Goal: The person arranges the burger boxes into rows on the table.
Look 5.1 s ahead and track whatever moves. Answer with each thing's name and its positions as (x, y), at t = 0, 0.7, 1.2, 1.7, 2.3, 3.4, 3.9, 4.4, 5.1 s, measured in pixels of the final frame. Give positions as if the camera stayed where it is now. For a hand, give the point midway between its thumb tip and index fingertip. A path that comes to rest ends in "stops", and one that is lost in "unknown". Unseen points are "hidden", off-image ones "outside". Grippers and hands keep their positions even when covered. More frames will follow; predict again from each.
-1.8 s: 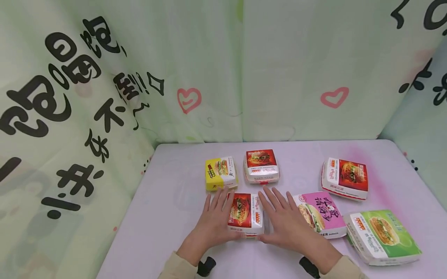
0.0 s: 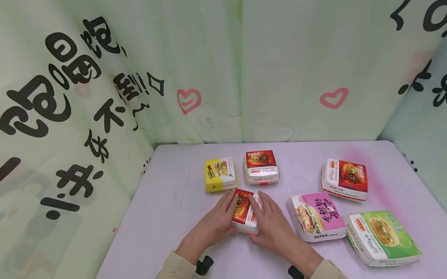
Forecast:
red and white burger box: (246, 211) (247, 212) (243, 212) (241, 211) (241, 215) (237, 214) (230, 215) (225, 215) (223, 214)
left hand: (244, 211) (244, 212) (240, 209) (239, 209) (247, 217) (240, 213) (233, 214) (227, 214) (225, 213)
right hand: (254, 214) (254, 216) (254, 220) (256, 221) (256, 223) (248, 214) (240, 216) (235, 216) (234, 215)

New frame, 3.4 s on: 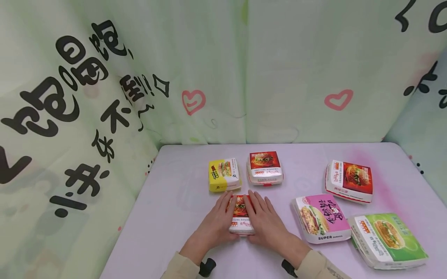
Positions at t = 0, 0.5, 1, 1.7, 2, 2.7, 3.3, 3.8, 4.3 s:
red and white burger box: (241, 215) (234, 215) (228, 215) stops
left hand: (243, 214) (237, 215) (231, 214) (229, 213) (229, 213) (230, 214) (241, 215) (254, 210) (261, 203)
right hand: (251, 215) (243, 216) (238, 216) (238, 215) (237, 215) (239, 218) (255, 214) (279, 208) (300, 204)

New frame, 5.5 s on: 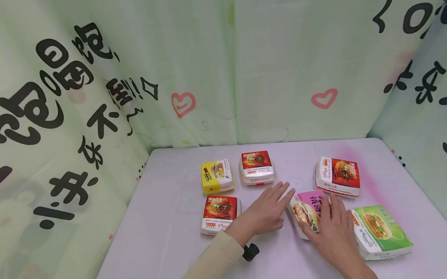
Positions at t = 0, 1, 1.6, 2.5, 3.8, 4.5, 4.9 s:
pink burger box: (314, 214) (315, 214) (314, 214) (303, 213) (287, 216) (281, 219) (275, 220)
left hand: (293, 203) (314, 208) unknown
right hand: (316, 208) (313, 214) (312, 216) (304, 213) (291, 217) (282, 219) (277, 220)

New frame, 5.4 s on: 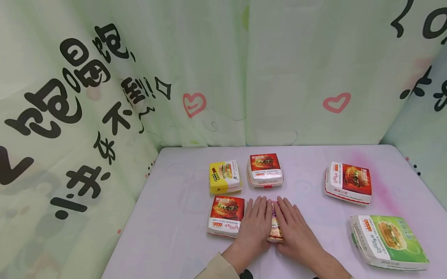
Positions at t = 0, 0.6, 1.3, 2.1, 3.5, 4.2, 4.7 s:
right hand: (280, 221) (279, 221) (279, 220) (278, 223) (305, 214) (335, 215) (357, 219)

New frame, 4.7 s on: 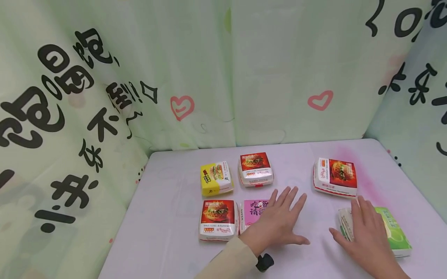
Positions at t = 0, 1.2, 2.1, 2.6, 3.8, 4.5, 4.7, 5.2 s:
green and white burger box: (374, 232) (372, 231) (372, 230) (367, 227) (336, 227) (331, 228) (330, 227) (326, 223)
left hand: (312, 216) (353, 217) (360, 228) (357, 225) (333, 220) (327, 223) (325, 221) (320, 219)
right hand: (344, 212) (368, 222) (372, 232) (369, 229) (338, 225) (333, 226) (334, 225) (330, 223)

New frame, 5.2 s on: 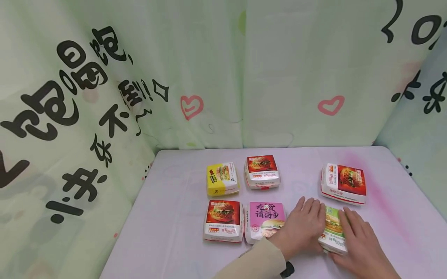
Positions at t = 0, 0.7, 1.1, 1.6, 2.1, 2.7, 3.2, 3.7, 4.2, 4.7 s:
green and white burger box: (332, 229) (323, 227) (319, 227) (317, 227) (315, 228) (314, 230) stops
left hand: (327, 225) (320, 224) (316, 224) (314, 227) (314, 228) (311, 230) (312, 231) (306, 227) (294, 218) (270, 200)
right hand: (337, 229) (327, 227) (325, 225) (324, 228) (322, 229) (320, 232) (315, 231) (310, 227) (304, 217) (290, 203)

